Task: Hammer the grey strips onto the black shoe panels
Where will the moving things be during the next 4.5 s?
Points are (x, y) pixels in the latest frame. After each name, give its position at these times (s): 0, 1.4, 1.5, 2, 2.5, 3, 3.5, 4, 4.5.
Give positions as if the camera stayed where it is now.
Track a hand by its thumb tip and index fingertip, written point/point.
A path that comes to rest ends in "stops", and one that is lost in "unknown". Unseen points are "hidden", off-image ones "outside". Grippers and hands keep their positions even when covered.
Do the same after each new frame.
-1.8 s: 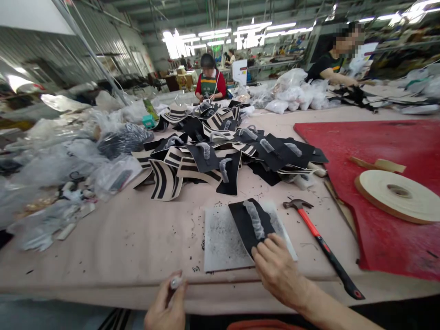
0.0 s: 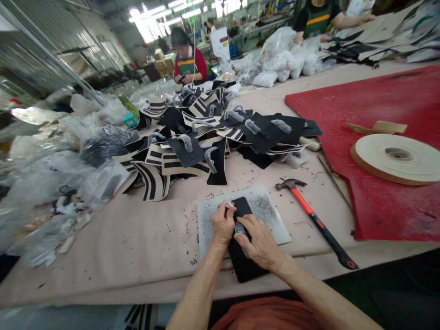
claw hammer with orange and black handle: (313, 216) (275, 220) (284, 211) (319, 220) (319, 220) (319, 220) (319, 220) (319, 220) (317, 225)
small white-wrapped punch tool: (230, 206) (234, 208) (233, 204) (231, 206) (178, 202) (214, 207) (228, 199) (231, 200) (234, 200)
black panel with grey strip: (245, 240) (245, 245) (245, 245) (246, 244) (228, 225) (242, 236) (245, 236) stops
left hand: (232, 207)/(233, 205) (235, 209)/(238, 209) (234, 209)/(238, 209) (235, 209)/(237, 209) (181, 199)/(182, 201) (219, 205)/(218, 204) (230, 198)/(229, 195) (233, 200)/(235, 199) (236, 202)/(239, 201)
right hand: (237, 233)/(236, 222) (273, 219)/(280, 225) (281, 218)/(288, 222) (263, 230)/(248, 221) (243, 216)/(243, 215) (235, 223)/(238, 216) (237, 225)/(238, 218) (235, 227)/(237, 218) (309, 220)/(313, 223)

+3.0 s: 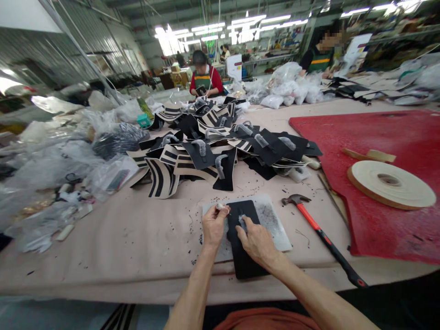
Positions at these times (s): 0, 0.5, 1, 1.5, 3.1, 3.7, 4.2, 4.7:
small white-wrapped punch tool: (222, 208) (234, 203) (237, 204) (240, 205) (231, 200) (255, 243) (221, 239) (190, 236)
black panel with grey strip: (224, 170) (224, 170) (224, 170) (224, 170) (224, 170) (224, 170) (225, 170) (249, 226)
left hand: (227, 207)/(226, 206) (236, 202)/(236, 199) (239, 205)/(241, 204) (242, 207)/(245, 206) (235, 198)/(235, 201) (260, 247)/(255, 251) unknown
right hand: (240, 226)/(243, 220) (241, 228)/(242, 223) (240, 230)/(242, 222) (310, 231)/(313, 234) (252, 234)/(240, 221) (254, 211)/(249, 205) (226, 171)/(228, 173) (262, 234)/(260, 233)

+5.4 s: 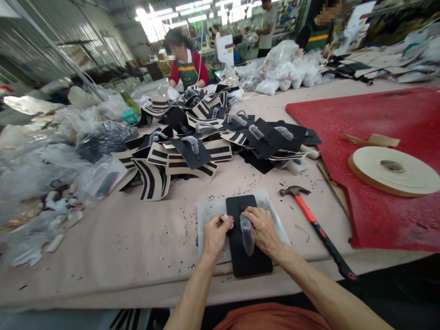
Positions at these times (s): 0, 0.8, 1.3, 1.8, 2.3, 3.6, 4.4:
claw hammer with orange and black handle: (316, 225) (316, 225) (316, 225) (316, 226) (278, 214) (307, 220) (307, 220)
small white-wrapped punch tool: (225, 218) (231, 200) (233, 200) (237, 202) (238, 202) (227, 196) (198, 207)
black panel with grey strip: (247, 236) (249, 236) (249, 238) (249, 239) (249, 239) (242, 227) (248, 234)
left hand: (233, 217)/(232, 216) (235, 200)/(233, 198) (236, 201)/(236, 198) (241, 204)/(242, 203) (242, 205)/(243, 206) (233, 196)/(230, 198) (205, 206)/(203, 205)
right hand: (250, 220)/(241, 216) (250, 221)/(240, 219) (250, 221)/(240, 218) (310, 223)/(314, 225) (277, 217)/(284, 223) (239, 235)/(237, 226) (250, 216)/(252, 208)

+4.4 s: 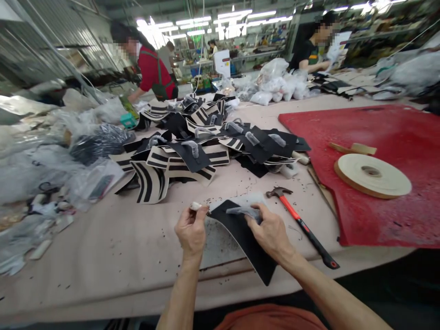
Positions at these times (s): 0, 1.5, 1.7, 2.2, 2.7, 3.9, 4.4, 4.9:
claw hammer with orange and black handle: (300, 221) (300, 221) (300, 222) (273, 207) (267, 216) (297, 224) stops
small white-wrapped punch tool: (198, 207) (231, 204) (231, 205) (231, 204) (232, 208) (199, 220) (189, 212) (200, 219)
black panel with grey strip: (246, 233) (244, 237) (243, 239) (243, 239) (243, 239) (230, 223) hidden hidden
left hand: (205, 207)/(203, 206) (232, 207)/(235, 205) (233, 207)/(236, 206) (232, 208)/(236, 207) (233, 208)/(237, 207) (207, 218)/(207, 221) (199, 220)/(209, 225) (206, 218)/(207, 222)
right hand: (247, 216)/(249, 209) (255, 222)/(255, 213) (293, 220)/(295, 218) (268, 210)/(272, 218) (268, 208)/(274, 216) (239, 201)/(235, 198) (189, 204)/(187, 195) (187, 144)/(190, 139)

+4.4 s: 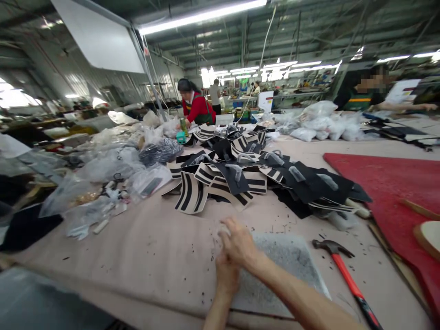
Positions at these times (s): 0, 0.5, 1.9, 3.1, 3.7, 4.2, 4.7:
claw hammer with orange and black handle: (356, 293) (356, 293) (356, 293) (341, 279) (361, 289) (376, 302) (376, 302)
small white-wrapped punch tool: (223, 235) (234, 246) (267, 244) (274, 253) (274, 249) hidden hidden
black panel with grey strip: (234, 177) (234, 178) (283, 299) (289, 304) (289, 304) (274, 274) (262, 250)
left hand: (233, 247)/(241, 256) (240, 247)/(240, 251) (270, 245)/(271, 245) (275, 255)/(280, 254) (275, 255)/(279, 256) unknown
right hand: (227, 226)/(226, 216) (233, 167)/(235, 163) (281, 279)/(274, 270) (341, 278)/(349, 292) (354, 293)/(360, 305) unknown

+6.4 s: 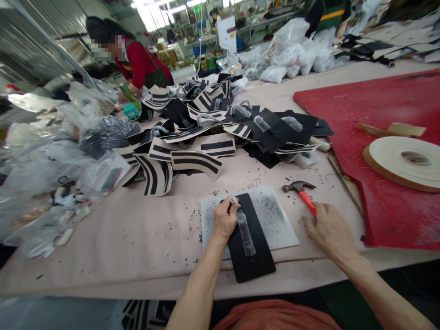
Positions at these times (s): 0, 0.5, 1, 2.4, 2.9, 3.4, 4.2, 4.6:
claw hammer with orange and black handle: (319, 218) (291, 202) (273, 212) (319, 221) stops
small white-wrapped punch tool: (234, 202) (235, 201) (236, 202) (211, 210) (215, 214) (209, 213) (207, 210) (217, 199)
black panel with grey strip: (247, 237) (247, 237) (247, 237) (180, 204) hidden hidden hidden hidden
black panel with grey strip and striped back: (196, 162) (196, 162) (196, 162) (196, 162) (195, 163) (212, 187) (249, 243) (248, 233)
left hand: (237, 204)/(239, 201) (237, 204)/(240, 203) (237, 205)/(240, 203) (216, 212)/(217, 210) (222, 211)/(222, 216) (216, 212)/(216, 218) (215, 210)/(214, 210) (222, 200)/(221, 199)
right hand: (302, 215)/(306, 209) (284, 206)/(287, 216) (281, 205)/(284, 212) (226, 180)/(219, 176) (197, 167)/(204, 160) unknown

